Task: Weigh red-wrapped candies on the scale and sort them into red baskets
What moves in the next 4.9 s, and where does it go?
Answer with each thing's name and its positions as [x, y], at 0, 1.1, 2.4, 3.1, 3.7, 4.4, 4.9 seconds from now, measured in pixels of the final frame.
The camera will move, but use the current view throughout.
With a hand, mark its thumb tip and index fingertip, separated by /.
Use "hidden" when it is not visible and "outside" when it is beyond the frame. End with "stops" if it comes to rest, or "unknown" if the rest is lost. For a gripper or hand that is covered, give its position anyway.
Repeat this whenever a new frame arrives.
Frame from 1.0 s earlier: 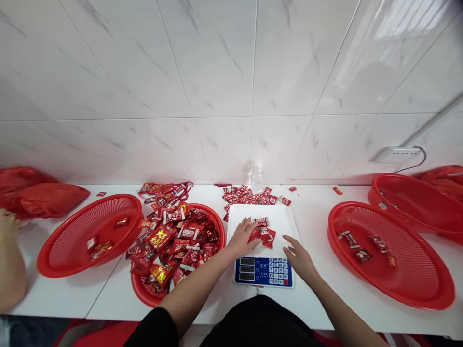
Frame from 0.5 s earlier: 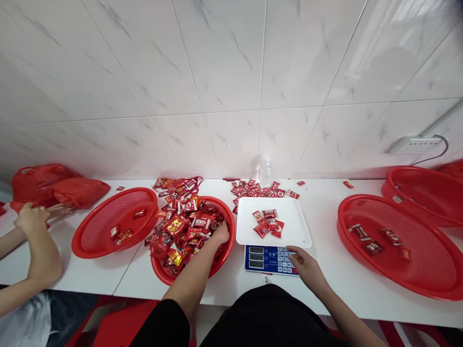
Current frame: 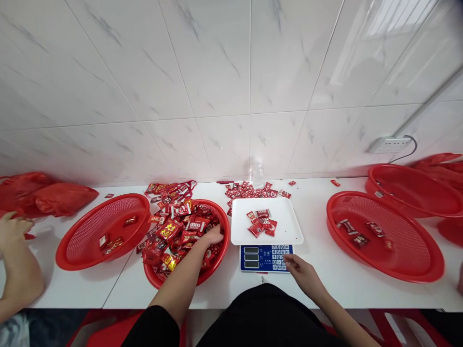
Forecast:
bunch of red-wrapped candies: [260, 223] [264, 221] [244, 236] [254, 238] [257, 244] stops
flat red candy packet with round logo: hidden hidden [273, 220] [269, 225] [269, 229] [272, 232] [273, 234]
left hand: [224, 236]/[227, 230] [268, 232]/[260, 211] [244, 226]/[245, 229] [253, 226]/[258, 230] [254, 230]/[265, 235] stops
right hand: [287, 263]/[283, 257] [285, 258]/[281, 255] [277, 229]/[268, 222] [269, 225]/[264, 225] [269, 233]/[265, 233] [270, 235]/[266, 232] [272, 237]/[266, 233]

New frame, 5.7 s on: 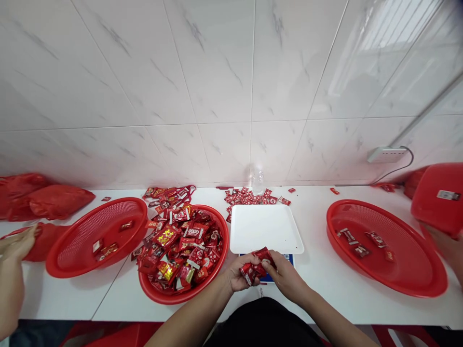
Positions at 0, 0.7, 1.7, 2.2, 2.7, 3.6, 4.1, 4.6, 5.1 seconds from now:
flat red candy packet with round logo: [264, 254] [270, 262] [273, 262] [269, 257] [269, 259] [274, 251] [256, 228] stops
right hand: [265, 262]/[260, 259] [270, 263]/[267, 263] [274, 264]/[270, 266] [271, 261]/[268, 264] [270, 261]/[267, 264] [275, 254]/[270, 258] [274, 252]/[273, 246] [276, 258]/[273, 254] [270, 259]/[266, 258]

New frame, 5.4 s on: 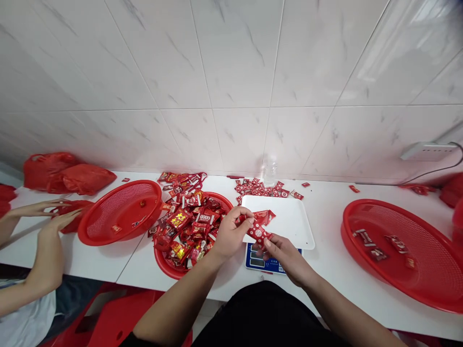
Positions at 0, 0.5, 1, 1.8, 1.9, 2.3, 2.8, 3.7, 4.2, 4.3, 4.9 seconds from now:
strip of small red-and-white sachets: [259, 232] [274, 205] hidden hidden hidden hidden hidden hidden hidden hidden hidden
rectangular red candy packet: [245, 221] [250, 230] [266, 246] [278, 230] stops
red candy packet with checkered edges: hidden hidden hidden hidden [215, 214] [262, 234] [267, 241] [292, 233] stops
small red candy packet: hidden hidden hidden hidden hidden hidden hidden hidden [223, 223] [224, 222] [256, 225]
left hand: [253, 219]/[253, 218] [248, 228]/[247, 226] [256, 241]/[255, 234] [212, 218]/[213, 210] [221, 215]/[220, 210] [267, 236]/[262, 224] [256, 227]/[256, 222] [230, 232]/[229, 221] [225, 224]/[228, 218] [227, 224]/[229, 218] [229, 227]/[230, 217]
right hand: [265, 241]/[257, 246] [279, 210]/[273, 214] [272, 239]/[268, 237] [289, 241]/[287, 236] [286, 241]/[284, 237] [271, 250]/[264, 252] [274, 245]/[273, 255] [276, 249]/[273, 250] [278, 251]/[274, 251] stops

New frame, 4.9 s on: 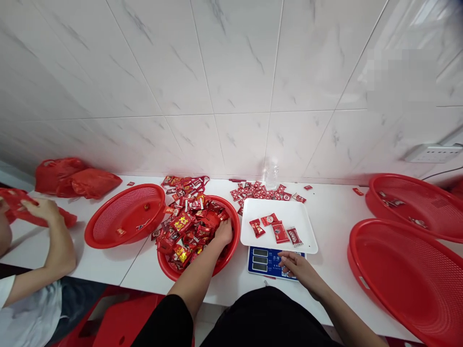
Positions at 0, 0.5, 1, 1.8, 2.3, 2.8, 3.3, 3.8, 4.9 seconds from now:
rectangular red candy packet: [280, 232] [280, 232] [280, 232] [280, 232] [282, 230] [280, 225] [281, 227] [350, 239] hidden
red candy packet with checkered edges: [294, 236] [294, 236] [294, 236] [295, 235] [288, 231] [290, 226] [323, 231] [364, 236] [401, 296]
small red candy packet: hidden hidden [227, 231] [259, 222] [265, 226] [267, 223] [267, 223] [267, 223] [264, 227]
left hand: [231, 230]/[232, 219] [227, 231]/[230, 233] [228, 235]/[230, 233] [259, 224]/[258, 217] [261, 229]/[259, 219] [250, 240]/[251, 233] [252, 248]/[253, 243] [241, 242]/[243, 238] [235, 249]/[239, 246]
right hand: [282, 256]/[279, 256] [282, 256]/[278, 256] [281, 257]/[277, 257] [295, 250]/[293, 243] [282, 241]/[285, 226] [264, 235]/[267, 220] [282, 222]/[280, 219] [355, 231]/[359, 230] [264, 229]/[260, 224]

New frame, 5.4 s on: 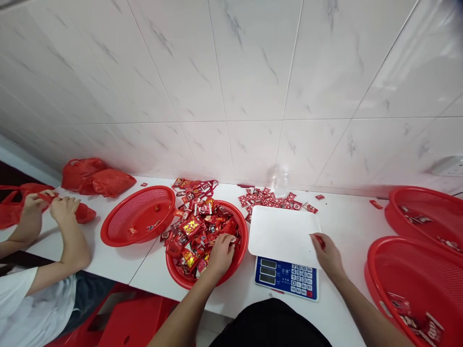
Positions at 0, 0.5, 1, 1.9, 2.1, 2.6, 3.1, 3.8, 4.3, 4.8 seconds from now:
large red-and-yellow candy packet: hidden [229, 228] [256, 252] [298, 239] stops
few small red and orange candies: hidden hidden hidden hidden hidden hidden hidden [218, 224] [240, 228] [278, 234]
left hand: [233, 245]/[236, 239] [225, 239]/[229, 232] [247, 259]/[256, 261] [237, 251]/[236, 238] [238, 247]/[235, 231] [235, 251]/[236, 228] [234, 246]/[237, 235] [225, 227]/[224, 219] [240, 225]/[240, 219] [273, 239]/[276, 229]
right hand: [315, 237]/[313, 237] [397, 276]/[416, 267] [289, 259]/[282, 253] [298, 262]/[300, 248] [297, 267]/[296, 254] [296, 267]/[293, 256] [298, 267]/[293, 257] [299, 268]/[294, 259] [297, 268]/[292, 260] [304, 269]/[298, 263]

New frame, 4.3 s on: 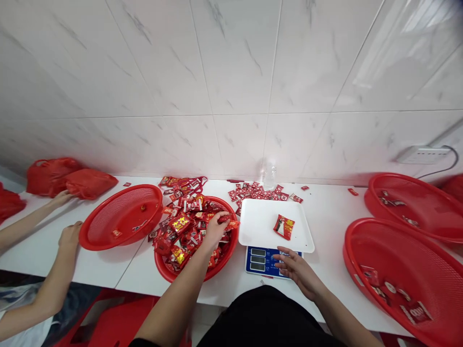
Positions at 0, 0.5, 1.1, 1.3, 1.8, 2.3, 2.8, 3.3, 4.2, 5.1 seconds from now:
few small red and orange candies: [229, 222] [266, 224] [266, 226] [266, 226] [266, 226] [266, 226] [266, 226] [266, 226] [266, 226] [269, 222]
small red-and-white candy packet: hidden hidden hidden hidden hidden [221, 223] [245, 230] [254, 235] [254, 235] [268, 232]
small red candy packet: hidden hidden hidden hidden hidden hidden hidden hidden [225, 220] [264, 224]
left hand: [230, 219]/[229, 213] [262, 230]/[264, 221] [224, 233]/[223, 224] [226, 236]/[226, 225] [226, 232]/[227, 228] [222, 223]/[224, 220] [243, 228]/[243, 222] [225, 230]/[225, 218] [224, 217]/[225, 217] [270, 236]/[264, 218]
right hand: [283, 254]/[279, 248] [290, 254]/[285, 250] [283, 255]/[280, 252] [283, 256]/[279, 253] [285, 256]/[281, 253] [284, 256]/[280, 253] [284, 257]/[280, 254] [285, 258]/[282, 254] [282, 257]/[279, 254] [287, 238]/[287, 226]

